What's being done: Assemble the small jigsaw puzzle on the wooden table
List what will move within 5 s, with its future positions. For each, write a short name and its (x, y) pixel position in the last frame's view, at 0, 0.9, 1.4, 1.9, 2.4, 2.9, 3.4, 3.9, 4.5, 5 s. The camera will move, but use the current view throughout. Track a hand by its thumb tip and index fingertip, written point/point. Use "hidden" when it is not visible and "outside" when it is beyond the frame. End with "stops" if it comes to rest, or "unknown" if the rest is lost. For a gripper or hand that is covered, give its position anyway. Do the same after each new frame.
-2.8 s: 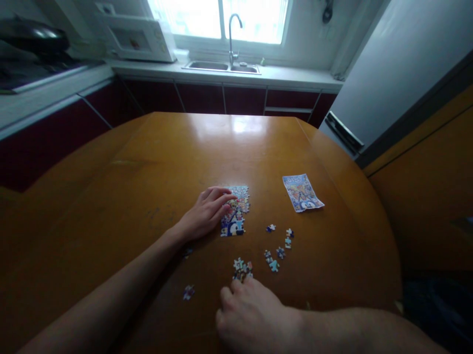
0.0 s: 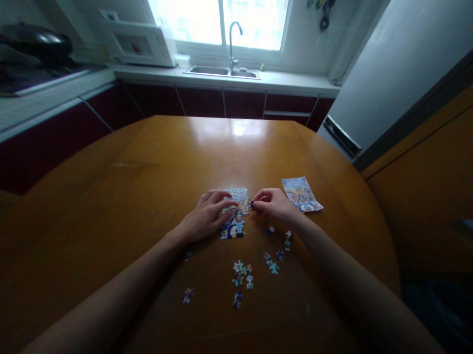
blue and white puzzle piece: (252, 204) (247, 211) (246, 212) (248, 206) (245, 211) (244, 214) (247, 211) (250, 202) (245, 212) (245, 210)
left hand: (232, 213)/(239, 207) (232, 218)/(237, 218) stops
right hand: (252, 206)/(253, 204) (248, 207)/(242, 211) (247, 213)/(243, 207) (249, 209)/(244, 205) (246, 213)/(241, 213) (246, 212)/(241, 214) (245, 215)/(238, 205) (248, 204)/(241, 204) (244, 214)/(242, 213) (247, 208)/(242, 208)

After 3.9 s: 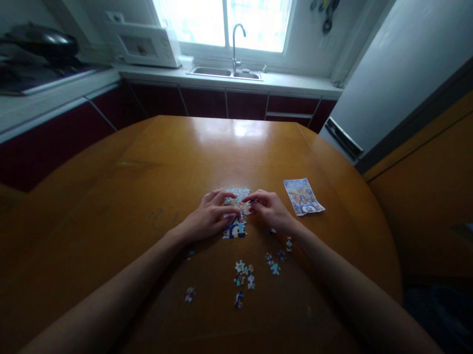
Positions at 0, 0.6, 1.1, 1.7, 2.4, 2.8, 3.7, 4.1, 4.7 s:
blue and white puzzle piece: (252, 203) (247, 212) (247, 210) (247, 205) (248, 204) (254, 203) (246, 214) (247, 213) (257, 198)
right hand: (250, 204)/(243, 204) (246, 214)/(244, 213) (249, 208)/(244, 208) (247, 210)/(243, 203) (250, 207)/(245, 201) (253, 202)/(246, 202) (248, 214)/(244, 219) (247, 213)/(245, 215) (260, 198)/(255, 195)

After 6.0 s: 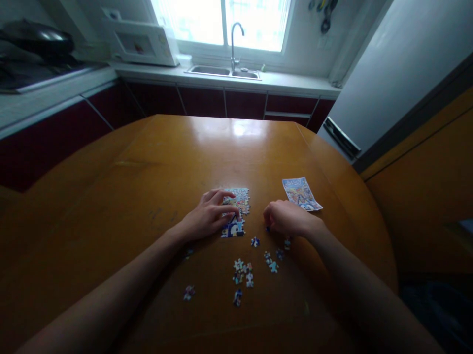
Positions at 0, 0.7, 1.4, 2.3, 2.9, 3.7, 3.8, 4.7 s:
left hand: (231, 216)/(238, 216) (232, 216)/(238, 215) (232, 216)/(239, 216) (233, 216)/(239, 216) (232, 216)/(238, 216) (228, 206)/(234, 204) (228, 206)/(234, 204) (214, 190)/(219, 189)
right hand: (276, 227)/(270, 228) (263, 208)/(267, 211) (241, 308)/(243, 302) (264, 250)/(260, 251) (260, 244)/(259, 245) (268, 232)/(259, 233) (273, 227)/(265, 228) (291, 208)/(287, 207)

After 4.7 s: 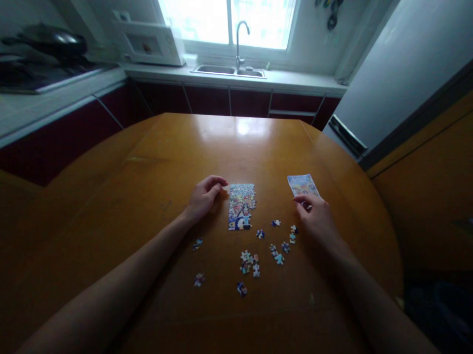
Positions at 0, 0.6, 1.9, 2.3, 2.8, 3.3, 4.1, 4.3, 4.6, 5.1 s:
blue patterned puzzle piece: (198, 244) (197, 245) (250, 210) stops
left hand: (222, 185)/(226, 184) (221, 184)/(225, 183) (238, 209)/(249, 215) (239, 212)/(250, 213) (240, 212)/(251, 211) (241, 212)/(251, 213) (240, 212)/(251, 212) (240, 213)/(251, 212) (240, 214)/(250, 212) (241, 210)/(249, 207)
right hand: (297, 203)/(293, 202) (201, 239)/(200, 241) (253, 209)/(255, 209) (261, 200)/(261, 201) (256, 208)/(261, 207) (256, 208)/(260, 209) (257, 203)/(261, 208) (256, 206)/(260, 208) (256, 206)/(260, 208) (264, 194)/(263, 201)

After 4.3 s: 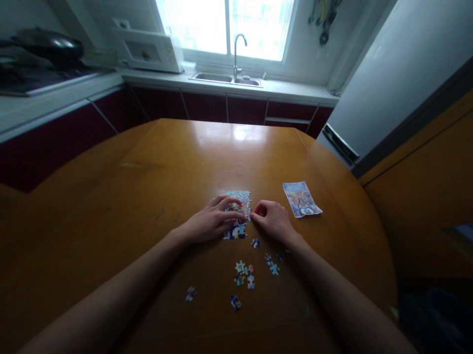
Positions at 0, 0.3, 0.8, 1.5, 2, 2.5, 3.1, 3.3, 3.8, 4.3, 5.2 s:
blue and white puzzle piece: (255, 243) (255, 243) (255, 243) (255, 243) (255, 243) (255, 243) (255, 244) (253, 242) (253, 221) (247, 224) (246, 224)
left hand: (235, 222)/(247, 220) (235, 222)/(245, 221) (236, 218)/(244, 215) (236, 215)/(243, 211) (235, 216)/(241, 215) (235, 215)/(240, 216) (235, 216)/(240, 217) (235, 216)/(240, 215) (234, 219)/(242, 222) stops
right hand: (252, 214)/(256, 216) (252, 214)/(256, 216) (260, 201)/(259, 209) (259, 202)/(258, 208) (259, 202)/(258, 209) (259, 236)/(256, 237) (263, 245)/(260, 246) (262, 241)/(254, 245) (252, 224)/(249, 221) (250, 227)/(249, 224) (257, 220)/(248, 226)

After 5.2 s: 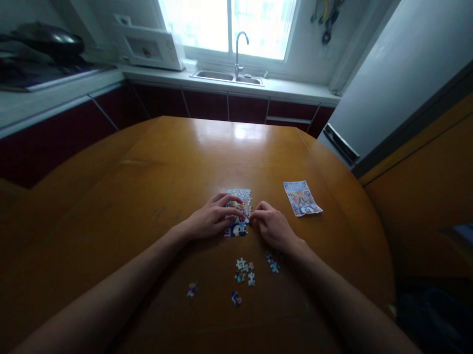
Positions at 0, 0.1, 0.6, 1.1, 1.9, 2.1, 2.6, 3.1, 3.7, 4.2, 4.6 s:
right hand: (257, 218)/(249, 224) (258, 217)/(249, 223) (257, 218)/(248, 223) (264, 211)/(255, 215) (258, 221)/(249, 225) (261, 216)/(251, 221) (271, 205)/(267, 204) (275, 202)/(274, 199) (269, 209)/(265, 207) (273, 228)/(267, 233) (274, 233)/(268, 233)

